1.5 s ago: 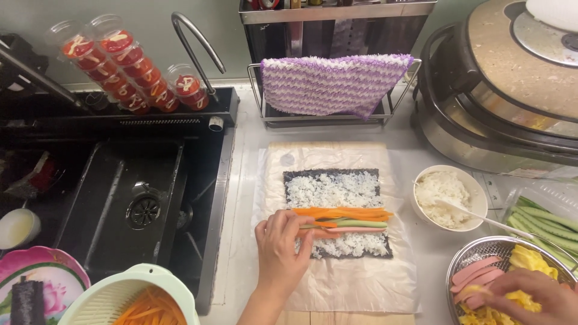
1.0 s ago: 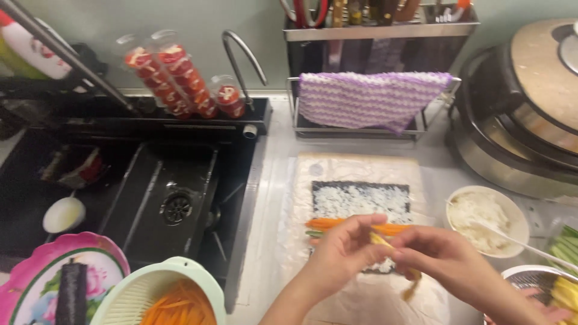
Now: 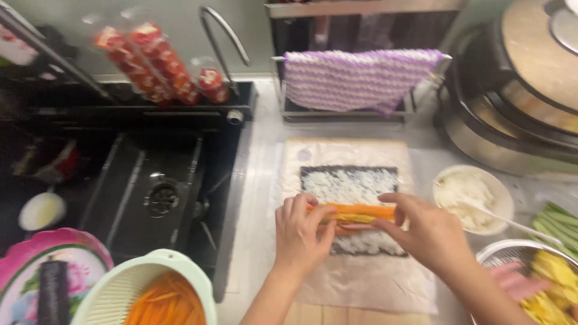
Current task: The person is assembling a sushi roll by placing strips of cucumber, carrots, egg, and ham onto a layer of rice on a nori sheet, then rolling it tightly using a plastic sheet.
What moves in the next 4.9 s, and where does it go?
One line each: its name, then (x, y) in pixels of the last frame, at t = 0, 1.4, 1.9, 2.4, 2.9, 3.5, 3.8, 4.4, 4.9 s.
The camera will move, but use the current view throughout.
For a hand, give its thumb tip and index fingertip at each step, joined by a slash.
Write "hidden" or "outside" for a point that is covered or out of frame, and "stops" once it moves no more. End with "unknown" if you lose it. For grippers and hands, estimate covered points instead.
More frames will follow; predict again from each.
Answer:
ragged yellow egg strip: hidden (424, 244) (331, 220) (336, 215) (351, 214) (351, 216) (366, 215) (381, 212) (383, 211)
left hand: (331, 223)/(333, 213) (368, 247)/(372, 207) (317, 212)/(323, 206) (310, 210)/(317, 205) (343, 220)/(342, 205) (329, 215)/(339, 203) (341, 225)/(356, 198) (368, 217)/(385, 194) (373, 210)/(383, 204)
right hand: (377, 225)/(382, 200) (420, 262)/(413, 256) (347, 220)/(341, 211) (357, 218)/(351, 208) (368, 219)/(366, 211) (355, 239)/(354, 233) (372, 213)/(368, 209) (395, 218)/(389, 211) (399, 216)/(391, 205)

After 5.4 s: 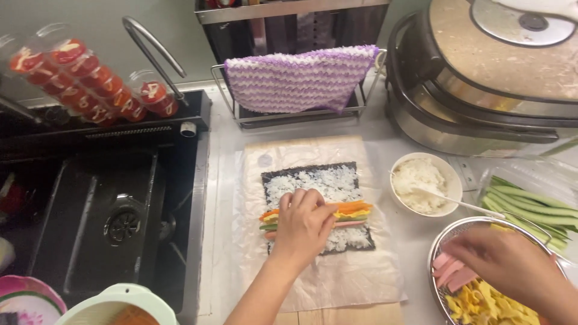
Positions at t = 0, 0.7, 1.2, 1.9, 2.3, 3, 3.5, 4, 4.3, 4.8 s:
yellow egg strip: hidden hidden hidden hidden hidden (505, 284) (493, 238) (346, 209) (340, 217) (343, 216)
left hand: (333, 214)/(336, 211) (330, 215)/(332, 211) (328, 216)/(332, 209) (324, 215)/(328, 209) (323, 216)/(329, 211) (323, 215)/(329, 209) (330, 214)/(332, 199) (327, 223)/(330, 206) (318, 220)/(325, 216) (323, 223)/(322, 220)
right hand: (450, 246)/(449, 259) (507, 292)/(503, 286) (465, 300)/(472, 298) (520, 284)/(505, 274) (524, 302)/(509, 284) (478, 288)/(484, 280) (495, 246)/(494, 261) (357, 207)/(363, 192) (357, 217)/(358, 204) (366, 216)/(361, 194)

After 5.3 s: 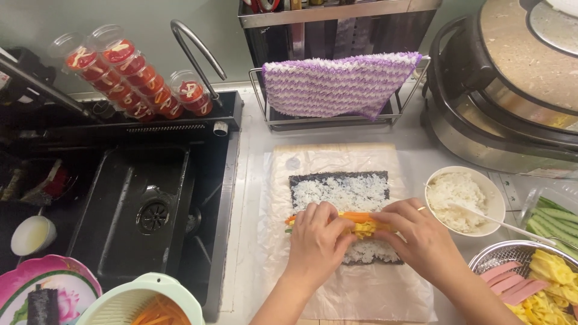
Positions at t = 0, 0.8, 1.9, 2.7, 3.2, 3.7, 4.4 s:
left hand: (355, 233)/(348, 229) (355, 234)/(349, 226) (334, 209)/(327, 216) (313, 210)/(317, 187) (305, 231)/(309, 212) (300, 226)/(311, 210) (320, 229)/(317, 225)
right hand: (375, 233)/(373, 218) (385, 233)/(384, 217) (367, 264)/(367, 258) (325, 207)/(320, 198) (335, 228)/(333, 226) (337, 226)/(334, 224) (375, 258)/(371, 244)

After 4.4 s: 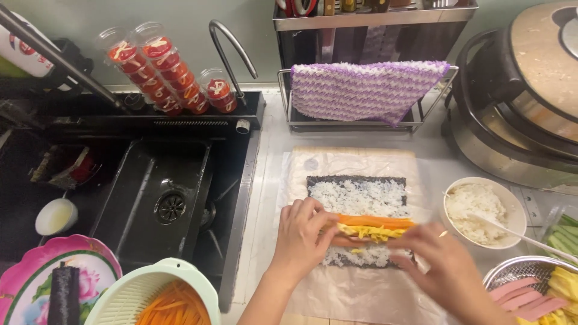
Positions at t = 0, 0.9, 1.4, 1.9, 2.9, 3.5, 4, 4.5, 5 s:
nori and rice sushi roll: (358, 222) (358, 222) (358, 222) (357, 209) (358, 200) stops
yellow egg strip: (377, 234) (377, 234) (377, 234) (365, 224) hidden hidden hidden hidden hidden
left hand: (337, 227)/(335, 223) (359, 253)/(356, 253) (352, 256)/(344, 211) (353, 239)/(352, 217) (354, 202)/(347, 208) (339, 197)/(346, 206) (352, 196)/(333, 187) (363, 216)/(362, 193) (356, 225)/(347, 195)
right hand: (391, 259)/(388, 245) (374, 259)/(376, 243) (389, 246)/(381, 217) (382, 232)/(369, 216) (371, 202)/(373, 204) (367, 216)/(365, 197) (357, 228)/(368, 196) (368, 224)/(369, 198) (365, 227)/(373, 197)

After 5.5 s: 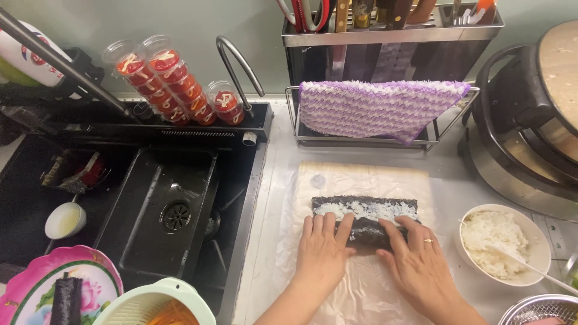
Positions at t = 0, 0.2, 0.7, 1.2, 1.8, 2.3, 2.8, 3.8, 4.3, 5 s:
nori and rice sushi roll: (365, 225) (366, 225) (363, 225) (365, 223) (363, 216) (366, 217) (365, 215) stops
left hand: (355, 248)/(348, 214) (356, 248)/(350, 220) (364, 250)/(345, 211) (346, 242)/(354, 210) (368, 238)/(350, 208) (365, 239)/(352, 204) (356, 237)/(351, 202) (352, 214)/(351, 205) (351, 208)/(355, 213) (408, 204)/(400, 213)
right hand: (380, 252)/(383, 222) (381, 247)/(386, 216) (365, 248)/(370, 216) (390, 247)/(379, 218) (375, 228)/(376, 207) (373, 238)/(371, 204) (370, 237)/(367, 205) (372, 234)/(369, 203) (374, 235)/(370, 206) (384, 234)/(371, 203)

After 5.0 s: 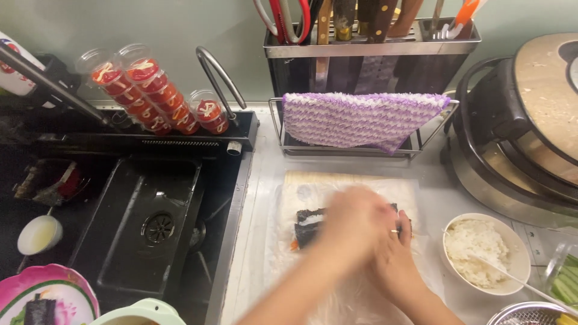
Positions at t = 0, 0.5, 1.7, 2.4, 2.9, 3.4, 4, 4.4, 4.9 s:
nori and rice sushi roll: (346, 227) (348, 227) (347, 229) (350, 253) (350, 253) (347, 252) (346, 249) (346, 247) (348, 251)
translucent plastic sheet: (348, 259) (348, 259) (348, 259) (342, 276) (335, 249) (346, 230) (344, 233) (347, 232) (338, 234)
left hand: (392, 217)/(385, 226) (459, 272)/(456, 276) (319, 297)/(319, 286) (282, 296)/(245, 271) (270, 286)/(286, 287) (342, 275)/(342, 243) (342, 263)/(333, 247) (357, 263)/(343, 230) (349, 282)/(362, 255)
right hand: (369, 247)/(356, 216) (360, 247)/(356, 218) (346, 252)/(333, 218) outside/(327, 299) (376, 244)/(371, 232) (351, 280)/(363, 246) (366, 265)/(362, 240) (355, 269)/(352, 230) (367, 216)/(369, 185)

